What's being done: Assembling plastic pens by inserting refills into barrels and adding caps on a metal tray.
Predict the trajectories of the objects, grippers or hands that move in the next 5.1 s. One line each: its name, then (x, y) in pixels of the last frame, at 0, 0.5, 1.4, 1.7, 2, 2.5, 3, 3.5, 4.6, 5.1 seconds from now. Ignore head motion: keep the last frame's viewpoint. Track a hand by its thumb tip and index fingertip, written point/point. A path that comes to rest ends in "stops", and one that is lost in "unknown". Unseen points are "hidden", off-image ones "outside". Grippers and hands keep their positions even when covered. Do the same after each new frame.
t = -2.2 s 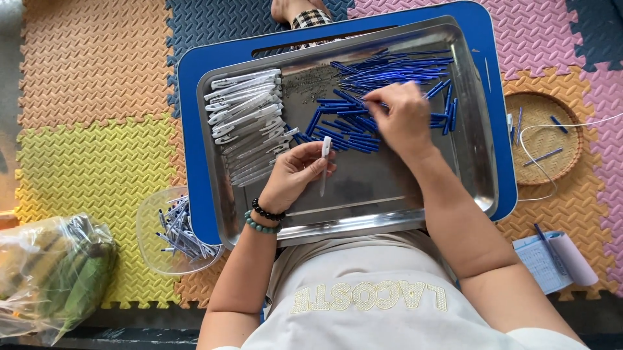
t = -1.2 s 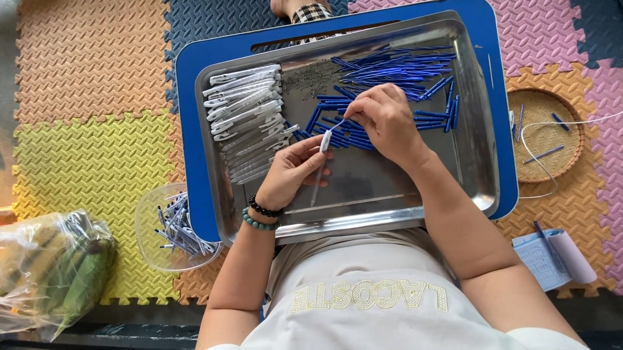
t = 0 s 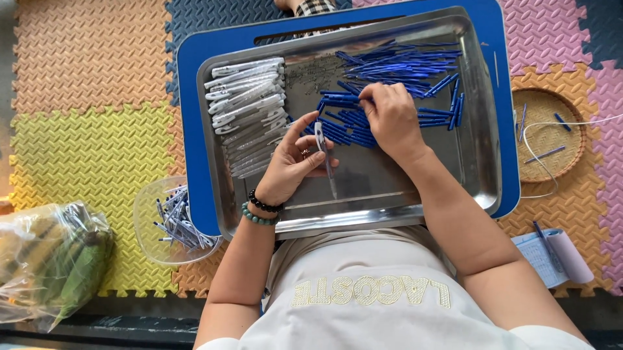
white pen barrel: (326, 159) (328, 160) (326, 161) (325, 159) (324, 160) (326, 162) (326, 166) (305, 155) hidden hidden
short blue pen cap: hidden (346, 110) (345, 121) (342, 124) (342, 126) hidden hidden hidden hidden hidden
left hand: (322, 153)/(312, 111) (327, 155)/(324, 121) (328, 156)/(331, 137) (326, 153)/(330, 137) (326, 155)/(329, 141) (327, 156)/(330, 142) (329, 159)/(332, 146) (310, 155)/(310, 128) (284, 136)/(286, 122) (282, 136)/(281, 129)
right hand: (362, 100)/(361, 100) (356, 105)/(362, 101) (349, 112)/(349, 109) (346, 118)/(345, 119) (345, 120)/(346, 123) (342, 121)/(346, 129) (343, 121)/(349, 138) (344, 117)/(345, 129) (318, 86)/(319, 82) (352, 104)/(350, 97)

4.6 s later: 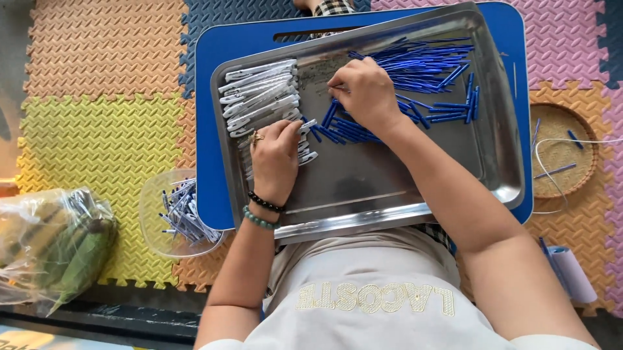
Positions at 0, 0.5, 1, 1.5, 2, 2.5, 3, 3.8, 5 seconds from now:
white pen barrel: hidden hidden (337, 150) (339, 154) (329, 159) (331, 160) (341, 169) (340, 176) (344, 177)
thin blue ink refill: hidden hidden hidden hidden hidden hidden hidden (372, 122) (380, 108)
left hand: (298, 137)/(301, 123) (295, 136)/(294, 129) (343, 147)/(347, 133) (344, 150)/(346, 137) (334, 144)/(330, 118) (333, 147)/(332, 127) (342, 156)/(341, 128) (342, 159)/(345, 135) (346, 165)/(351, 138)
right hand: (334, 89)/(335, 85) (367, 108)/(366, 101) (355, 120)/(359, 111) (352, 135)/(352, 129) (412, 94)/(413, 85) (410, 89)/(407, 89) (379, 109)/(372, 108) (371, 121)/(367, 119) (384, 103)/(390, 83)

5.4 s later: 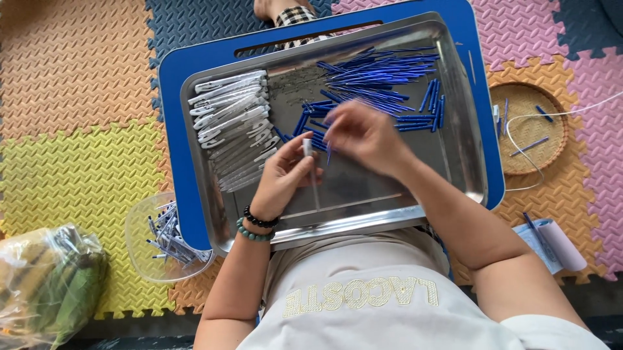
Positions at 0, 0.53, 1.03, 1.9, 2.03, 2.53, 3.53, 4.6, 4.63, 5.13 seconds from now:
white pen barrel: (312, 173) (303, 180) stops
thin blue ink refill: (329, 144) (343, 151) (467, 47) hidden hidden hidden hidden (453, 34) stops
bunch of blue ink refills: (378, 75) (378, 75) (378, 75) (372, 86) (369, 87) (371, 95) (364, 103) stops
left hand: (309, 159)/(309, 134) (305, 163)/(308, 145) (306, 164)/(311, 146) (305, 166)/(308, 147) (304, 166)/(307, 147) (306, 166)/(310, 148) (304, 167)/(307, 149) (308, 168)/(311, 148) (308, 168)/(311, 147) (304, 163)/(303, 139)
right hand: (331, 140)/(331, 127) (345, 159)/(338, 149) (470, 57)/(470, 45) (383, 113)/(385, 111) (385, 90)/(390, 84) (410, 80)/(409, 79) (396, 102)/(392, 97) (411, 43)/(409, 41) (393, 53)/(392, 51) (385, 79)/(384, 54)

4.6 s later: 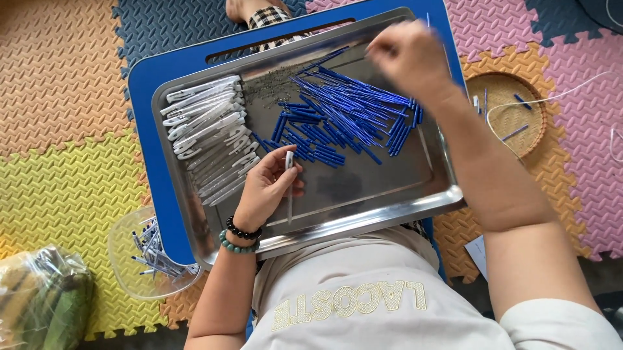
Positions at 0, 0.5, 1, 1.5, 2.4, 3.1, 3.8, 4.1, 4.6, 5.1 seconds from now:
white pen barrel: (290, 186) (287, 182) (288, 183) (288, 184) (288, 182) (303, 185) (293, 178) (284, 167) stops
thin blue ink refill: hidden hidden hidden hidden (369, 64) (317, 116) (289, 140) hidden hidden hidden
bunch of blue ink refills: (352, 103) (348, 104) (354, 93) (357, 88) (372, 75) stops
left hand: (294, 170)/(296, 149) (289, 166)/(287, 141) (288, 168)/(286, 141) (288, 168)/(286, 141) (290, 168)/(288, 142) (304, 182)/(304, 149) (294, 172)/(288, 137) (280, 158)/(263, 123) (277, 154)/(269, 129) (283, 156)/(278, 135)
right hand: (373, 49)/(372, 48) (366, 76)/(364, 51) (377, 79)/(380, 77) (385, 87)/(387, 85) (384, 73)/(380, 65) (318, 99)/(314, 90) (299, 130)/(291, 129) (307, 138)/(307, 131) (312, 148)/(315, 145) (314, 142)/(316, 138)

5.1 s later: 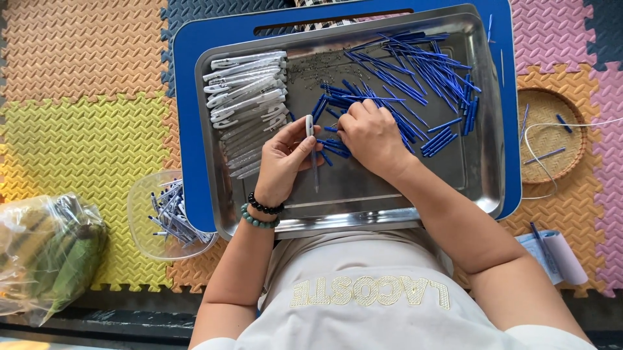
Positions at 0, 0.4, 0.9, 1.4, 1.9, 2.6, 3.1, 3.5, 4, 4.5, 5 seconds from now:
white pen barrel: (312, 153) (320, 161) (327, 168) (327, 167) (331, 149) (330, 149) (133, 175) hidden hidden hidden hidden
white pen barrel: hidden hidden hidden hidden hidden hidden (266, 167) (266, 167) (266, 167) (259, 170) (325, 152)
short blue pen cap: hidden (333, 119) (344, 123) (337, 127) (349, 112) (348, 113) hidden hidden hidden hidden hidden
left hand: (312, 139)/(308, 118) (320, 148)/(319, 126) (330, 159)/(332, 136) (328, 157)/(331, 136) (324, 157)/(328, 143) (326, 156)/(330, 144) (140, 190)/(130, 178) (135, 192)/(116, 183) (268, 164)/(269, 157) (260, 167)/(266, 161) (327, 155)/(328, 134)
right hand: (342, 130)/(345, 126) (344, 116)/(338, 115) (346, 116)/(349, 102) (339, 120)/(339, 117) (350, 108)/(350, 109) (352, 112)/(350, 108) (353, 95)/(353, 89) (340, 80)/(343, 77) (323, 86)/(328, 82) (362, 101)/(361, 93) (344, 102)/(352, 94)

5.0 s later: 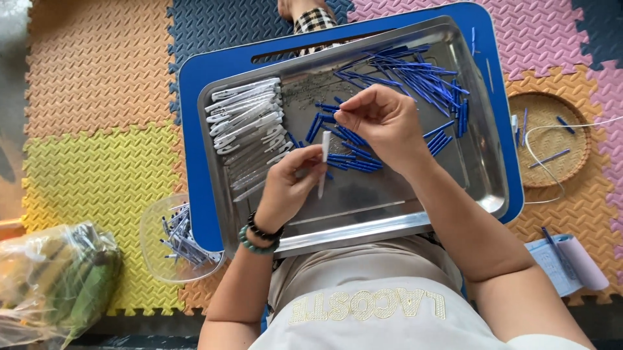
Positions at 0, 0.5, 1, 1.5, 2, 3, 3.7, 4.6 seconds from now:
thin blue ink refill: hidden hidden hidden (362, 104) (352, 123) hidden hidden hidden
short blue pen cap: hidden hidden hidden hidden hidden (331, 119) (340, 131) (335, 134)
left hand: (325, 168)/(325, 147) (328, 169)/(330, 150) (314, 162)/(320, 144) (316, 167)/(321, 145) (321, 173)/(328, 153) (311, 160)/(314, 140) (321, 168)/(324, 150) (325, 169)/(328, 150)
right hand: (336, 117)/(343, 109) (336, 131)/(340, 121) (379, 101)/(379, 99) (376, 93)/(372, 97) (366, 101)/(357, 107) (341, 117)/(338, 117) (350, 121)/(342, 122) (337, 131)/(337, 129)

